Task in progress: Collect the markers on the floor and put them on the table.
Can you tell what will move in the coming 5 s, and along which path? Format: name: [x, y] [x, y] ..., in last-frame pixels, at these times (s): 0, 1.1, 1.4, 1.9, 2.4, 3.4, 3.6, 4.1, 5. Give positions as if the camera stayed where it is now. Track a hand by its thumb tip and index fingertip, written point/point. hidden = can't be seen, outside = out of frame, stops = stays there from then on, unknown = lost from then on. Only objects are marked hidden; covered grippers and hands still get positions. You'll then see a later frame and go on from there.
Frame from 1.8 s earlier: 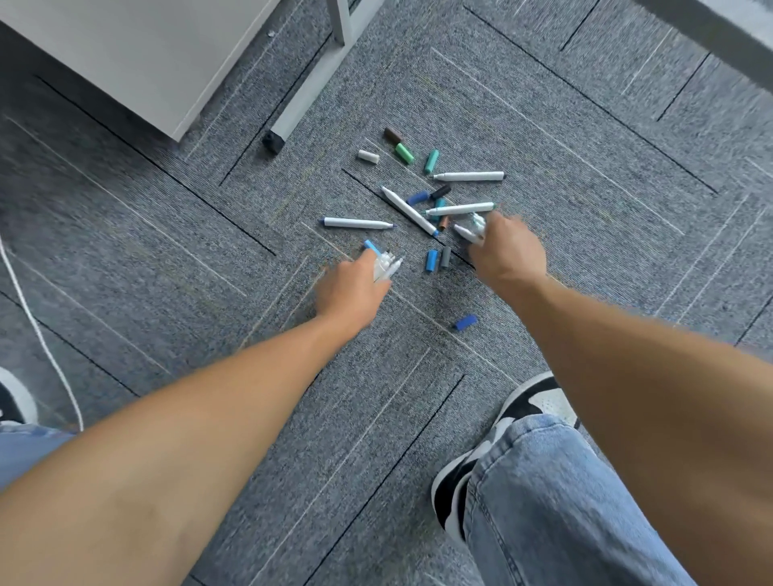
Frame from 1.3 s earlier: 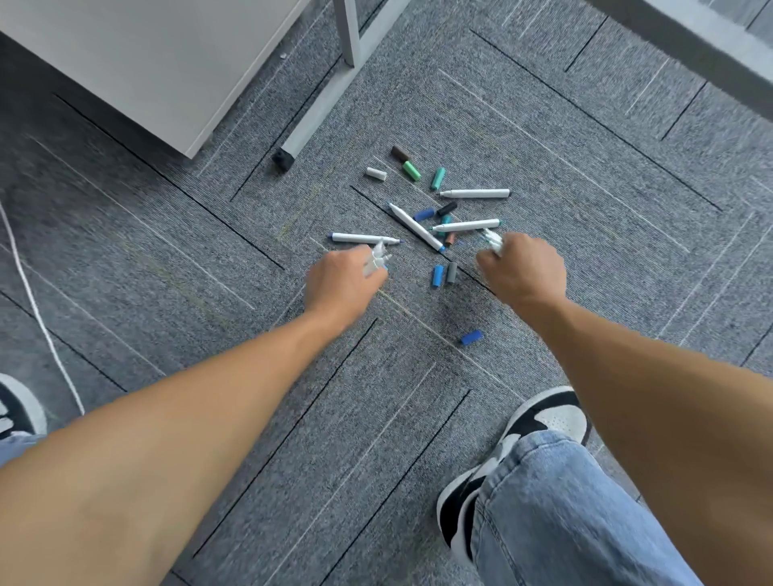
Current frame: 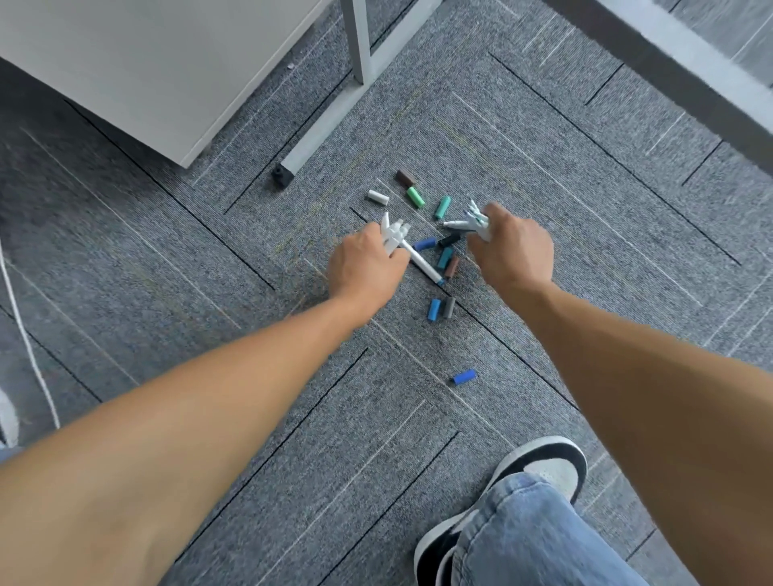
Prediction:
bunch of white markers: [394, 234] [330, 210] [134, 115] hidden hidden hidden hidden hidden hidden
bunch of white markers: [477, 220] [446, 149] [329, 27] hidden hidden hidden hidden hidden hidden
white marker with blue end: [417, 259] [374, 259] hidden hidden hidden hidden hidden hidden hidden
left hand: [397, 246]/[387, 254] [356, 215]/[344, 233] [148, 122]/[186, 154] unknown
right hand: [473, 228]/[483, 226] [423, 186]/[443, 197] [250, 61]/[302, 91] unknown

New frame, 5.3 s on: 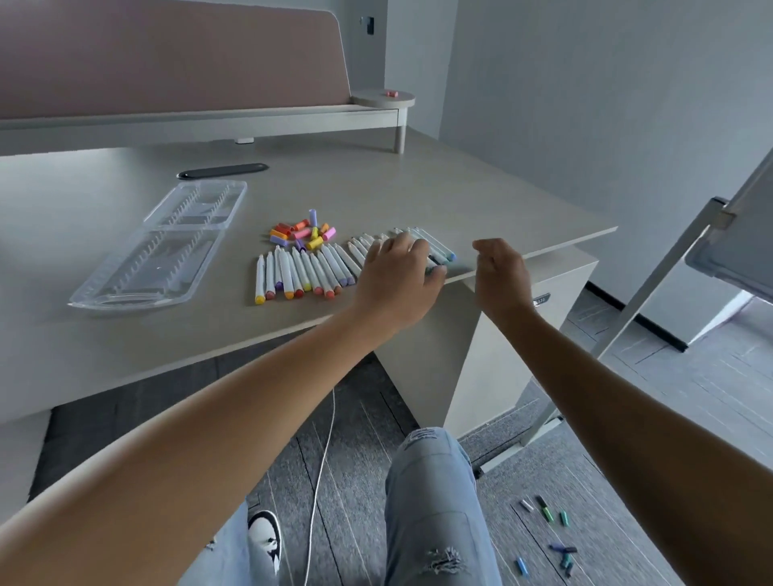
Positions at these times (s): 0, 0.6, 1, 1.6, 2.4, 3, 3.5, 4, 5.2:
left hand: [436, 263]/[421, 261] [489, 468]/[484, 469] outside outside [526, 581]/[528, 557] [520, 573]/[523, 562] [534, 572]/[535, 580] outside/[554, 581] [553, 543]/[552, 542]
right hand: [489, 260]/[475, 249] [590, 502]/[563, 492] outside outside outside outside outside outside [566, 576]/[579, 564]

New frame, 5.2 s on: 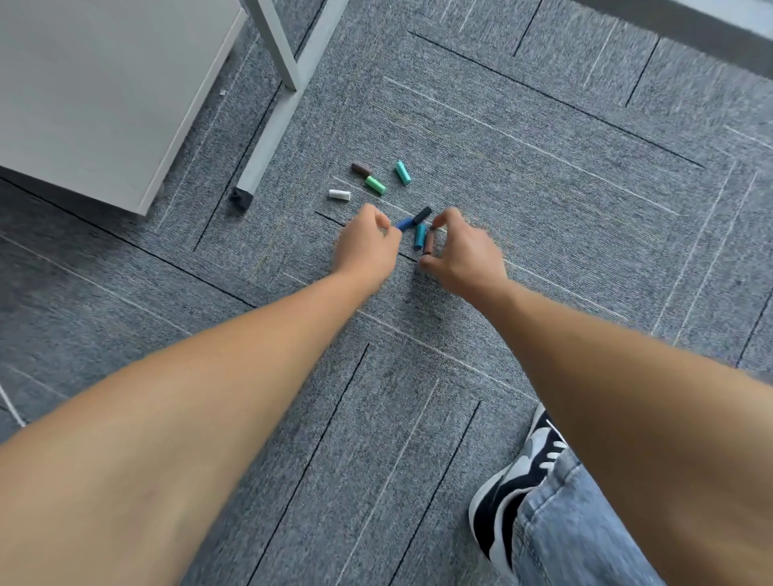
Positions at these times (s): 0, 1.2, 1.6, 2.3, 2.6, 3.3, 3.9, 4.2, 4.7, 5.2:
green cap: [376, 185] [376, 185] [376, 185] [376, 185] [376, 185] [376, 185] [376, 185] [376, 185] [372, 186] [300, 219]
handful of blue and green caps: hidden hidden hidden hidden hidden hidden [346, 205] [356, 191] [329, 206] [301, 222]
left hand: [388, 227]/[386, 227] [401, 227]/[405, 238] [419, 225]/[402, 223] [320, 196]/[316, 198] [332, 196]/[335, 181] [336, 177]/[343, 191] [358, 172]/[366, 181] [362, 187]/[363, 190] [370, 187]/[355, 176] [306, 214]/[299, 217]
right hand: [422, 258]/[436, 228] [488, 197]/[476, 208] [497, 207]/[488, 212] [415, 212]/[427, 210] [415, 199]/[420, 209] [427, 154]/[423, 183] [397, 170]/[409, 177] [433, 158]/[430, 188] [440, 164]/[436, 172] [354, 166]/[364, 165]

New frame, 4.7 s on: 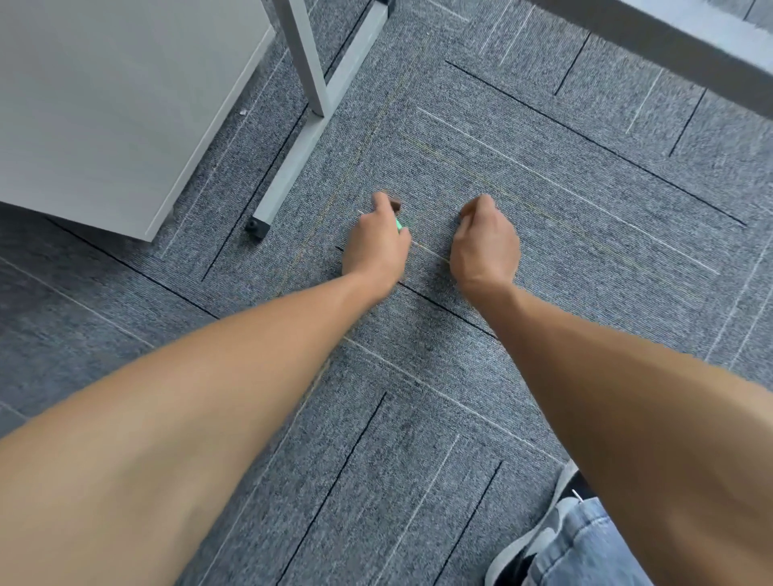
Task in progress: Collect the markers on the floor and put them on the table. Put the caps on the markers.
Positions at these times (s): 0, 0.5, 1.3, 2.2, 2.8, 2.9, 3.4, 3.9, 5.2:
green cap: [399, 224] [319, 254] hidden hidden hidden hidden hidden hidden hidden
handful of blue and green caps: [354, 241] [325, 256] outside hidden hidden hidden hidden hidden hidden
left hand: [398, 226]/[383, 213] [327, 251]/[320, 253] unknown
right hand: [475, 207]/[469, 213] [382, 202]/[393, 201] unknown

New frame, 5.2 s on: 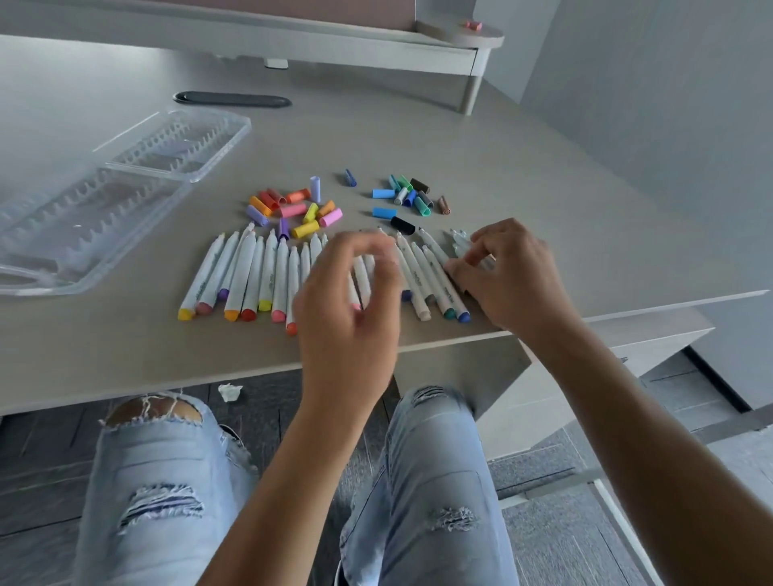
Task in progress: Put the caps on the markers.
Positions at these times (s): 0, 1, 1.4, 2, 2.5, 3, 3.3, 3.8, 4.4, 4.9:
white marker with dark brown end: [463, 260] [437, 376] [393, 264] [396, 283] [394, 280] [378, 260] [413, 282] [434, 345] [456, 286] [454, 289]
dark brown cap: [419, 185] [419, 185] [419, 185] [419, 185] [413, 188] [416, 177] [432, 239] [451, 289] [462, 234] hidden
left hand: [371, 258]/[387, 256] [428, 351]/[449, 365] [398, 237]/[421, 258] [398, 268]/[420, 269] [397, 263]/[417, 262] [379, 261]/[397, 235] [406, 282]/[424, 253] [434, 334]/[448, 346] [436, 314]/[454, 325] [351, 317]/[377, 321]
right hand: [450, 262]/[464, 271] [440, 392]/[450, 409] [467, 213]/[463, 208] [428, 181]/[425, 183] [416, 184]/[426, 186] [431, 184]/[418, 194] [450, 230]/[427, 233] [461, 294]/[448, 276] [469, 226]/[454, 223] [412, 231]/[415, 229]

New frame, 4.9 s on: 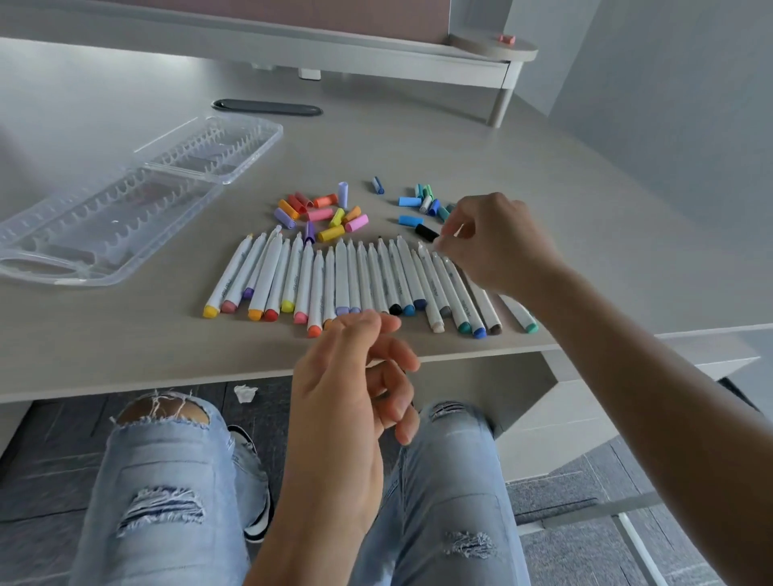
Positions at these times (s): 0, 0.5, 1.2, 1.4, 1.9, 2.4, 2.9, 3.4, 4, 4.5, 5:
white marker with black end: [377, 278] [377, 278] [403, 277] [414, 281] [401, 289] [424, 287] [488, 307] [515, 315] [549, 288] [537, 264] [537, 264]
white marker with light brown end: [365, 278] [365, 278] [365, 278] [365, 278] [365, 278] [365, 278] [365, 278] [365, 278] [365, 278] [365, 278] [395, 264]
black cap: [426, 233] [426, 233] [426, 233] [426, 233] [423, 229] [451, 217] [481, 225] [498, 252] [507, 247] [514, 243] [514, 243]
left hand: [376, 322]/[402, 328] [331, 321]/[361, 333] [403, 286]/[386, 287] [426, 286]/[425, 282] [407, 298]/[420, 303] [428, 303]/[439, 308] [479, 322]/[496, 329] [500, 322]/[505, 326] [505, 345]/[523, 363] [436, 332]/[460, 351] [396, 306]/[399, 319]
right hand: [439, 239]/[442, 238] [393, 237]/[398, 234] [399, 233]/[429, 254] [405, 250]/[425, 280] [425, 229]/[431, 229] [458, 214]/[437, 210] [491, 222]/[473, 219] [500, 252]/[489, 247] [513, 233]/[518, 238] [378, 249]/[392, 256] [378, 236]/[426, 251]

